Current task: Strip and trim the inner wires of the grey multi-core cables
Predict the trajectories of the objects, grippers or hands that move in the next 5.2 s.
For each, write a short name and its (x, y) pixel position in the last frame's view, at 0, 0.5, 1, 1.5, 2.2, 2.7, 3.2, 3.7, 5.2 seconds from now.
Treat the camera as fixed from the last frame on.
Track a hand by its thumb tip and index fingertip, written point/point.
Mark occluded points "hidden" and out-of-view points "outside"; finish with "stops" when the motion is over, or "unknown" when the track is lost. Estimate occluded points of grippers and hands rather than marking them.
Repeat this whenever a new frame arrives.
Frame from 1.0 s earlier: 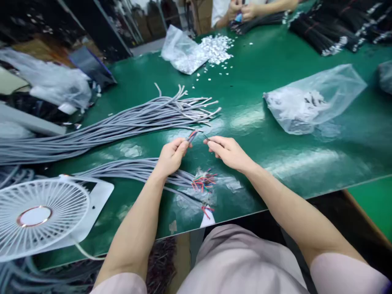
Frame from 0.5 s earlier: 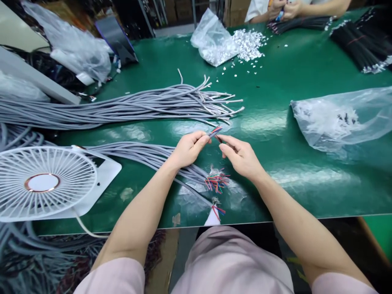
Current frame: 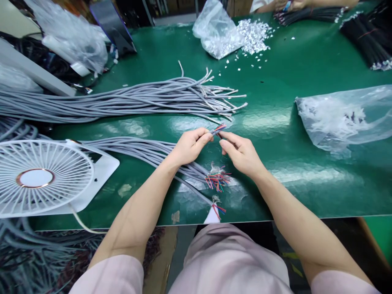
grey multi-core cable: (213, 133) (213, 133) (213, 133) (212, 133) (213, 133) (208, 144) (213, 134) (206, 135) (210, 135)
small black snips: (222, 138) (222, 138) (222, 138) (221, 137) (220, 137) (222, 147) (220, 138) (216, 142) (218, 140)
left hand: (213, 134)/(212, 143) (213, 135)/(212, 143) (214, 135)/(212, 143) (213, 134)/(212, 142) (214, 133)/(212, 143) (208, 129)/(209, 127) (216, 139)/(210, 139) (206, 139)/(204, 144) (213, 137)/(208, 143)
right hand: (221, 142)/(213, 135) (220, 141)/(213, 137) (219, 139)/(212, 136) (219, 139)/(211, 135) (218, 138)/(211, 136) (218, 150)/(211, 142) (219, 142)/(211, 136) (213, 146)/(204, 138) (214, 144)/(206, 137)

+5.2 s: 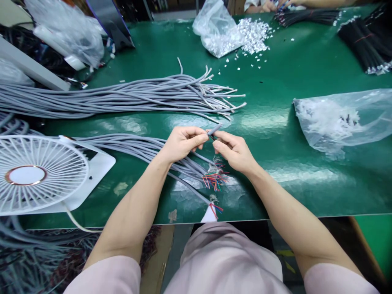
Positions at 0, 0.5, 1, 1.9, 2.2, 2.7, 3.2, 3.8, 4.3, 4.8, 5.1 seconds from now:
grey multi-core cable: (209, 134) (210, 133) (210, 132) (210, 132) (211, 132) (207, 134) (208, 133) (207, 133) (206, 134) (202, 139) (200, 138)
left hand: (211, 137)/(206, 142) (212, 137)/(208, 140) (212, 137)/(208, 139) (213, 138)/(208, 141) (212, 137)/(207, 140) (211, 136)/(204, 137) (211, 141)/(202, 139) (212, 136)/(202, 138) (211, 142)/(200, 142) (203, 145)/(196, 147) (203, 143)/(196, 146)

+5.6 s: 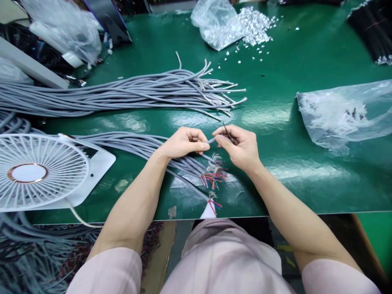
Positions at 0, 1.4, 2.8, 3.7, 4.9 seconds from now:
grey multi-core cable: (209, 141) (209, 129) (212, 130) (213, 139) (210, 140)
small black snips: (230, 136) (222, 134) (219, 134) (232, 124) (224, 129)
left hand: (212, 147)/(205, 148) (214, 131)/(210, 141) (213, 134)/(211, 140) (216, 143)/(213, 150) (208, 141)/(209, 147)
right hand: (215, 136)/(213, 137) (222, 135)/(213, 131) (217, 135)/(208, 135) (217, 128)/(224, 137) (213, 127)/(214, 144)

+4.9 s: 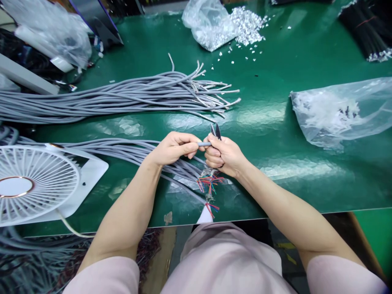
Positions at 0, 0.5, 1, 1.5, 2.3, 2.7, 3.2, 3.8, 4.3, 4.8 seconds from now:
grey multi-core cable: (203, 145) (204, 139) (199, 136) (199, 134) (200, 129) (203, 133) stops
small black snips: (217, 133) (227, 131) (215, 141) (218, 135) (211, 134) stops
left hand: (200, 146)/(203, 151) (203, 140)/(203, 149) (196, 136)/(198, 145) (195, 132)/(199, 142) (204, 133)/(200, 135) (207, 138)/(204, 138) (206, 139)/(206, 137) (206, 138)/(201, 138) (208, 137)/(198, 137) (204, 137)/(198, 137)
right hand: (205, 131)/(207, 148) (211, 131)/(213, 139) (207, 140)/(204, 144) (203, 134)/(203, 141) (211, 136)/(204, 138) (211, 136)/(207, 146) (211, 137)/(202, 139) (210, 138)/(200, 132) stops

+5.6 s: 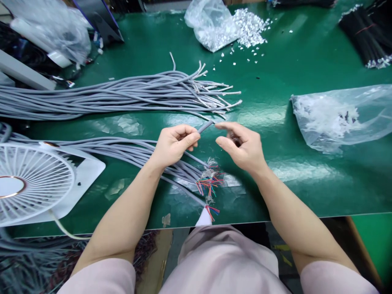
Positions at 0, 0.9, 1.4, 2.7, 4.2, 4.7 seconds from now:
grey multi-core cable: (202, 130) (204, 139) (203, 137) (206, 145) (207, 143) (207, 151)
small black snips: (235, 140) (221, 137) (232, 137) (234, 133) (223, 133) (218, 146)
left hand: (204, 134)/(198, 140) (207, 147)/(206, 150) (203, 142)/(204, 145) (211, 149)/(210, 147) (207, 145)/(205, 149) (214, 153)/(204, 162)
right hand: (216, 139)/(213, 127) (210, 144)/(202, 128) (209, 145)/(205, 140) (216, 139)/(213, 139) (212, 136)/(212, 148) (207, 151)/(214, 165)

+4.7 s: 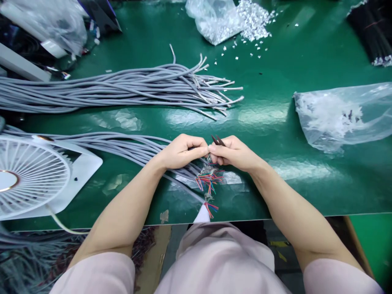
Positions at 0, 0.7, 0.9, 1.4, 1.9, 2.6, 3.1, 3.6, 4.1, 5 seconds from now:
grey multi-core cable: (207, 148) (215, 141) (214, 142) (214, 144) (216, 145) (216, 146) (216, 146) (217, 146) (217, 146) (217, 158)
small black snips: (219, 143) (240, 132) (242, 141) (235, 143) (234, 145) (233, 145) (233, 146) (233, 145) (232, 146) (236, 160)
left hand: (214, 150)/(204, 159) (213, 141)/(213, 149) (212, 144)/(212, 149) (213, 148)/(214, 148) (215, 149)/(215, 148) (216, 149)/(215, 149) (215, 151)/(214, 148) (216, 151)/(214, 150) (216, 151)/(214, 151) (217, 159)/(212, 163)
right hand: (206, 147)/(214, 162) (239, 135)/(228, 136) (237, 145)/(226, 133) (237, 148)/(227, 135) (236, 150)/(227, 138) (235, 151)/(227, 139) (235, 151)/(227, 140) (232, 149)/(229, 141) (233, 150)/(227, 144) (231, 160)/(226, 162)

